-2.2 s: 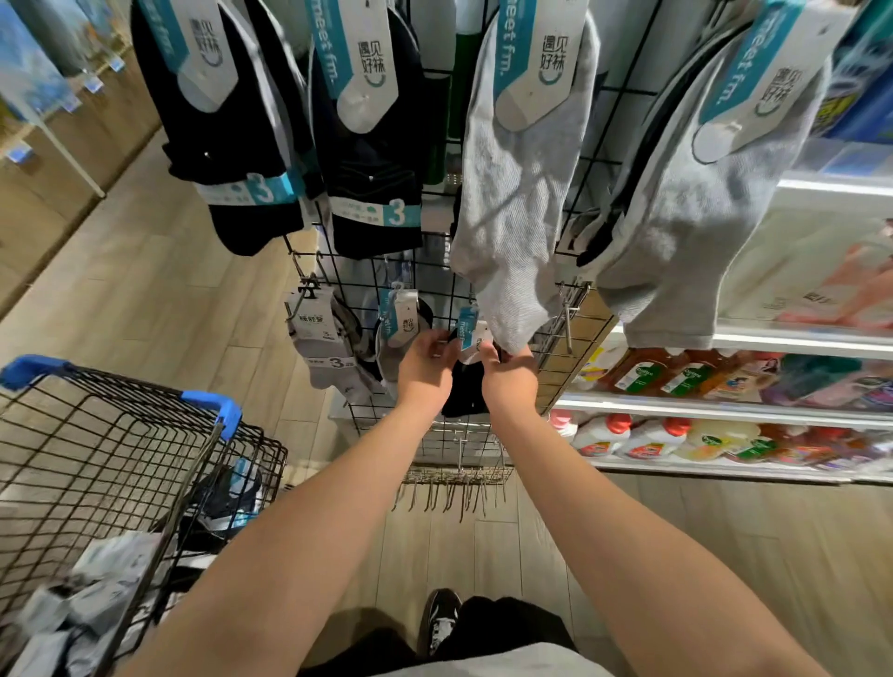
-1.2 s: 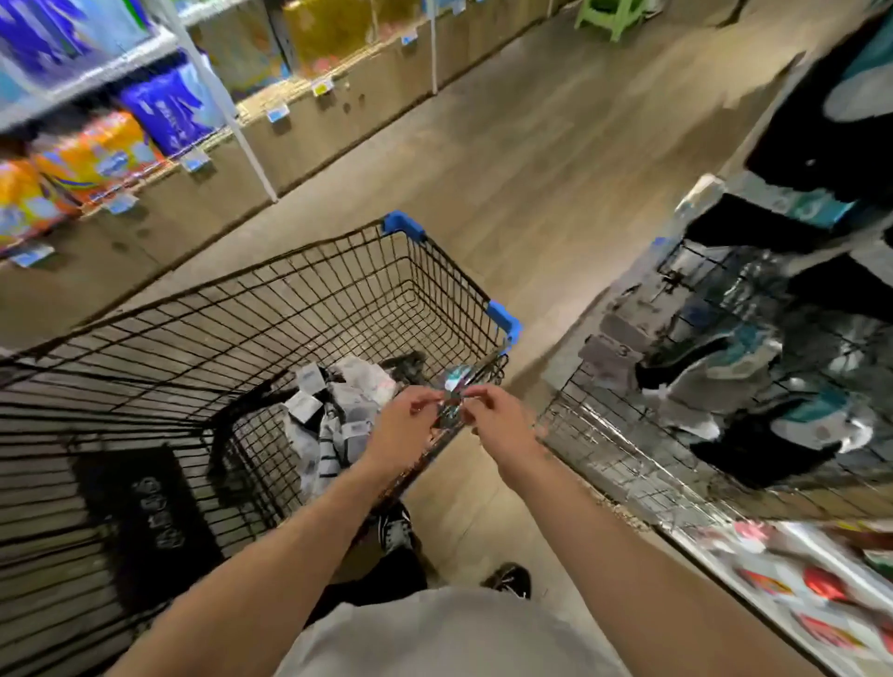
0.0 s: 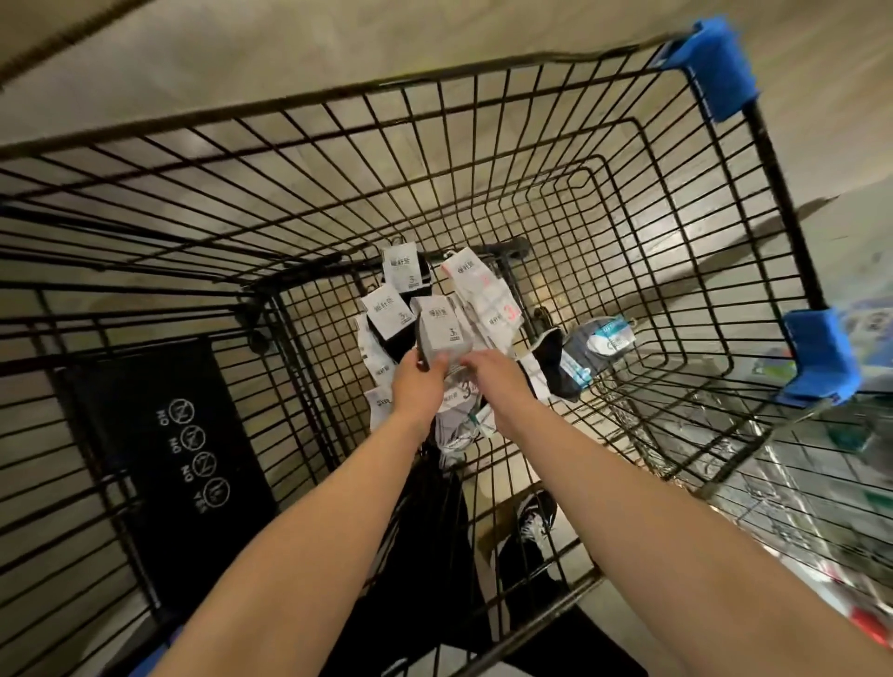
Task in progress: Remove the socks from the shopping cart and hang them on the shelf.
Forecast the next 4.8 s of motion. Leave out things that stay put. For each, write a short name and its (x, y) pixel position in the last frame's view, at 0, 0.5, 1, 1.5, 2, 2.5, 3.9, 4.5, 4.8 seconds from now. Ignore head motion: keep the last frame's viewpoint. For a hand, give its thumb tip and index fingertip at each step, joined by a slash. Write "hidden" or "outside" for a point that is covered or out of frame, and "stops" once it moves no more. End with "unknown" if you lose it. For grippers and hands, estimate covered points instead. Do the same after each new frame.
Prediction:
light gray striped sock pack: (444, 342) (437, 363) (397, 411) (350, 380) (348, 366) (331, 357) outside outside outside
black sock pack with white label: (396, 327) (396, 327) (396, 327) (396, 327) (397, 335) (396, 300) outside outside outside
left hand: (443, 353)/(441, 350) (434, 372)/(437, 352) (394, 367)/(389, 358) (351, 355)/(348, 348) (348, 351)/(334, 343) (332, 335)/(320, 322) outside outside outside
right hand: (465, 360)/(457, 361) (432, 335)/(434, 316) (407, 358)/(399, 343) (387, 346)/(377, 343) (386, 331)/(410, 313) (412, 285)/(416, 272) outside outside outside

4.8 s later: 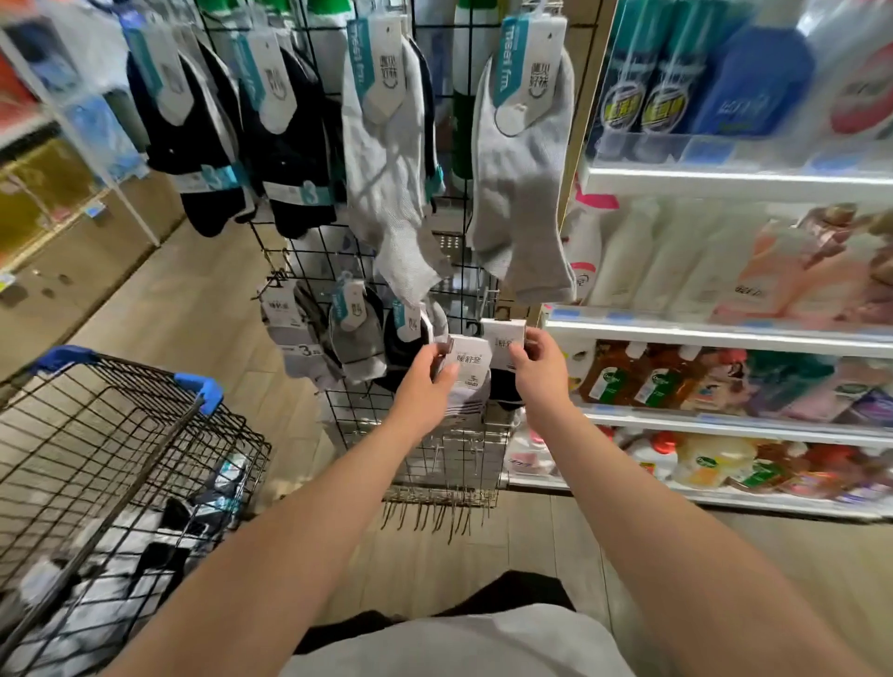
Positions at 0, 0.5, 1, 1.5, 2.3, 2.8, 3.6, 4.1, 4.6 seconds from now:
light gray striped sock pack: (467, 374) (473, 369) (476, 369) (491, 359) (479, 344) (481, 347) (494, 346) stops
black sock pack with white label: (505, 360) (493, 320) (489, 317) (485, 309) hidden hidden hidden hidden hidden
gray sock pack with white label: hidden hidden hidden hidden hidden hidden hidden (5, 611) (87, 616)
left hand: (453, 360)/(453, 349) (460, 355)/(458, 342) (463, 355)/(459, 341) (477, 346)/(474, 331) (463, 332)/(456, 320) (470, 327)/(459, 318) (101, 483)/(121, 479) outside (47, 640)/(58, 633)
right hand: (515, 346)/(513, 335) (497, 325)/(492, 325) (504, 322)/(501, 311) (506, 344)/(509, 327) (502, 326)/(498, 315) (498, 345)/(510, 327) (132, 478)/(126, 480) (8, 563)/outside (71, 613)/(93, 590)

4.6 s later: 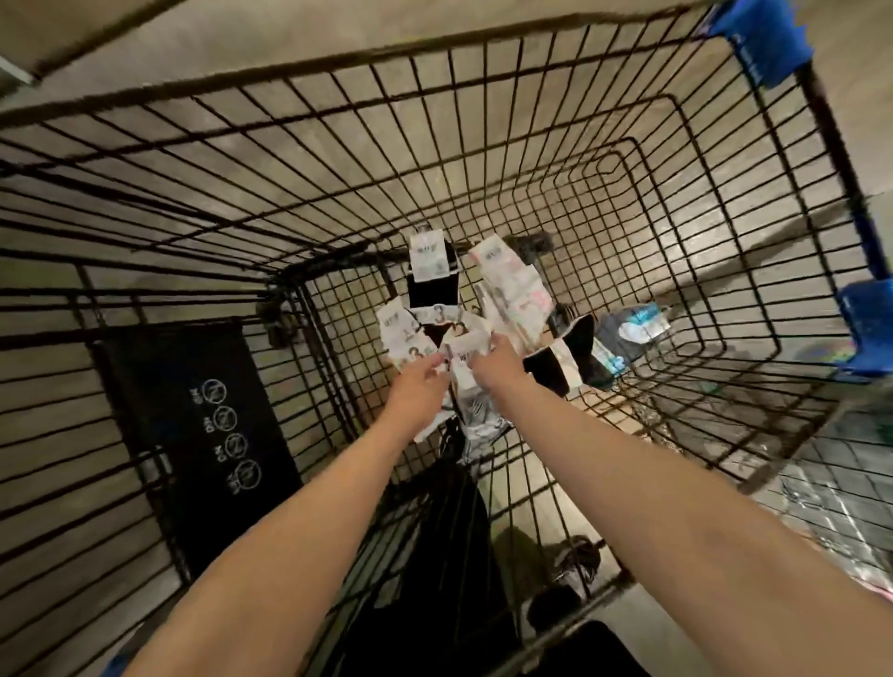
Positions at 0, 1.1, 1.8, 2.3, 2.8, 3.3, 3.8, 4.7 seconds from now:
gray sock pack with white label: (470, 366) (423, 373) (467, 326) outside outside (874, 530) (828, 455) (787, 452)
white sock pack with dark stripes: hidden (466, 359) (527, 300) outside outside (880, 537) (863, 434) (889, 449)
left hand: (447, 371)/(445, 358) (408, 342)/(399, 336) (450, 296)/(434, 279) outside outside (873, 504)/(851, 457) (823, 433)/(831, 425) (806, 440)/(815, 429)
right hand: (472, 363)/(482, 341) (461, 347)/(485, 340) (547, 291)/(550, 277) outside outside outside outside (859, 466)/(859, 454)

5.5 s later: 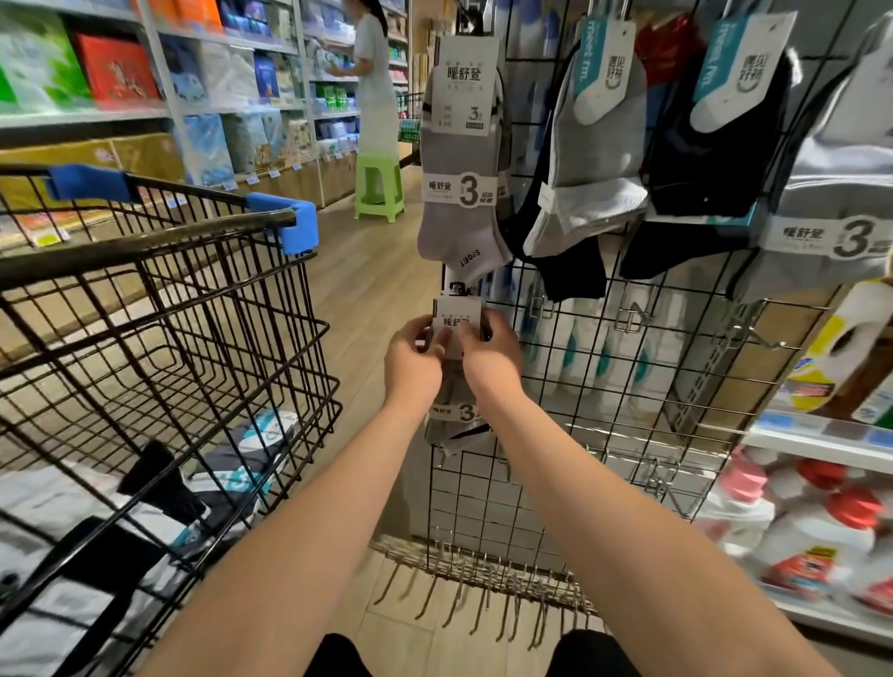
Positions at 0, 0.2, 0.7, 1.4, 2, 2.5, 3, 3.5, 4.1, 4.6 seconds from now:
left hand: (441, 327)/(434, 316) (444, 328)/(441, 315) (431, 339)/(433, 322) (235, 280)/(259, 268) outside outside outside outside outside outside
right hand: (466, 320)/(472, 309) (471, 326)/(482, 318) (474, 352)/(484, 333) (331, 234)/(304, 230) outside outside outside outside outside outside

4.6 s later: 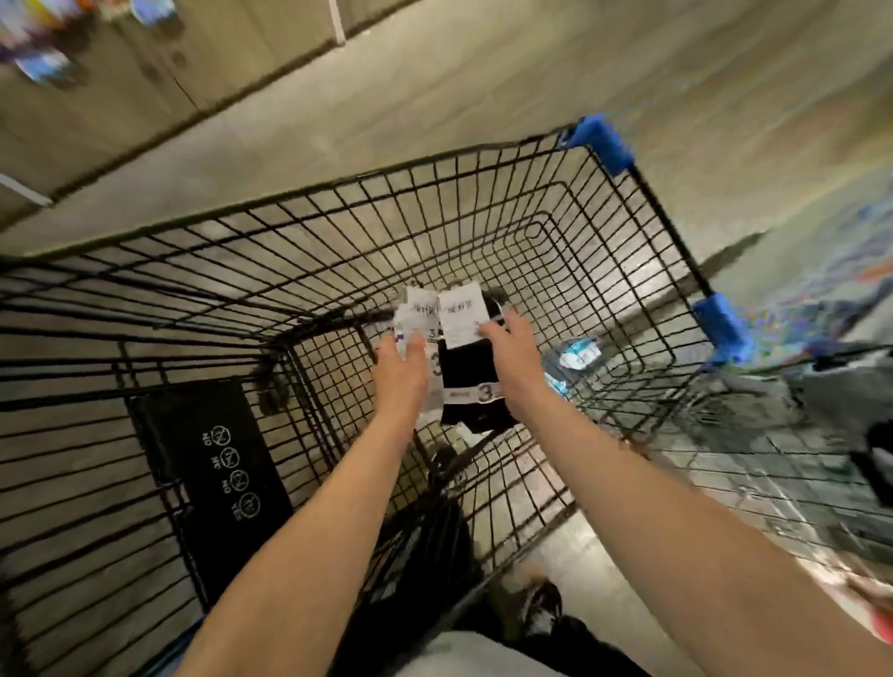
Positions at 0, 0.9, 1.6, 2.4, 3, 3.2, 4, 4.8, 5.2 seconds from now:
white three-pair sock pack: (419, 349) outside (783, 518) (740, 462) (742, 484) (749, 492) (748, 483) (751, 486) (767, 495)
black three-pair sock pack with white band: (472, 360) outside (809, 575) (759, 495) (778, 506) (789, 501) (784, 491) (780, 490) hidden
left hand: (414, 335)/(411, 331) outside (811, 537)/(780, 502) (748, 462)/(753, 442) (755, 475)/(757, 472) (762, 479)/(773, 482) (758, 473)/(767, 465) (771, 472)/(784, 468) (786, 481)/(796, 467)
right hand: (476, 325)/(474, 319) outside (852, 578)/(846, 573) (800, 505)/(811, 495) (823, 517)/(829, 511) (827, 512)/(859, 505) (823, 497)/(841, 492) (823, 487)/(848, 484) (808, 504)/(835, 506)

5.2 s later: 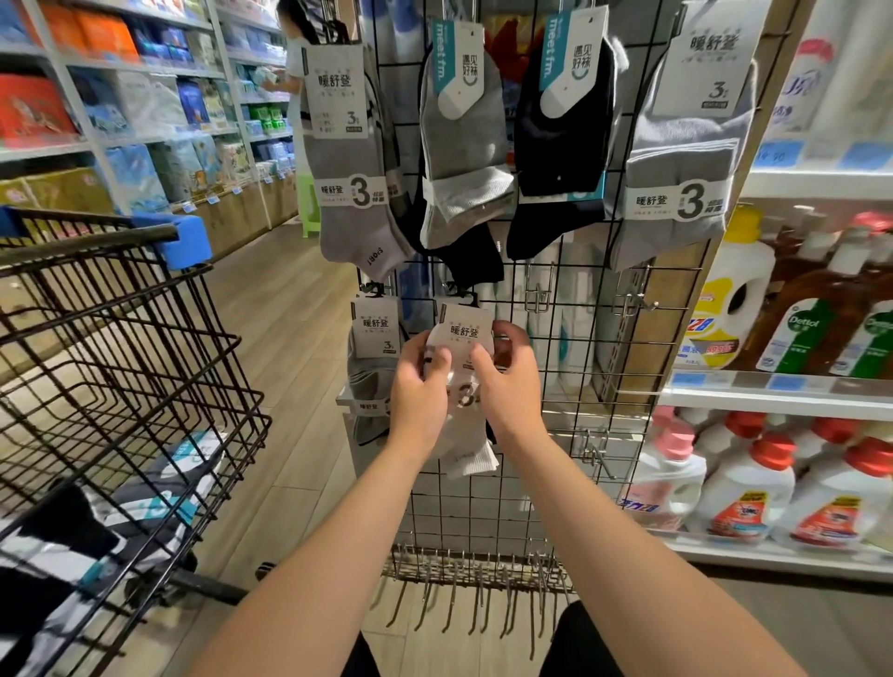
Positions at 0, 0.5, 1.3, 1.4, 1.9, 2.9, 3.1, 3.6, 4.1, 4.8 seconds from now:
white three-pair sock pack: (462, 384) (457, 377) (445, 344) (445, 344) (445, 344) hidden hidden hidden hidden hidden
left hand: (442, 348)/(437, 333) (427, 351)/(427, 325) (413, 364)/(417, 357) (400, 368)/(408, 362) outside outside outside outside outside outside
right hand: (476, 347)/(485, 324) (470, 331)/(477, 311) (469, 351)/(467, 345) (452, 345)/(443, 339) outside outside outside outside outside outside

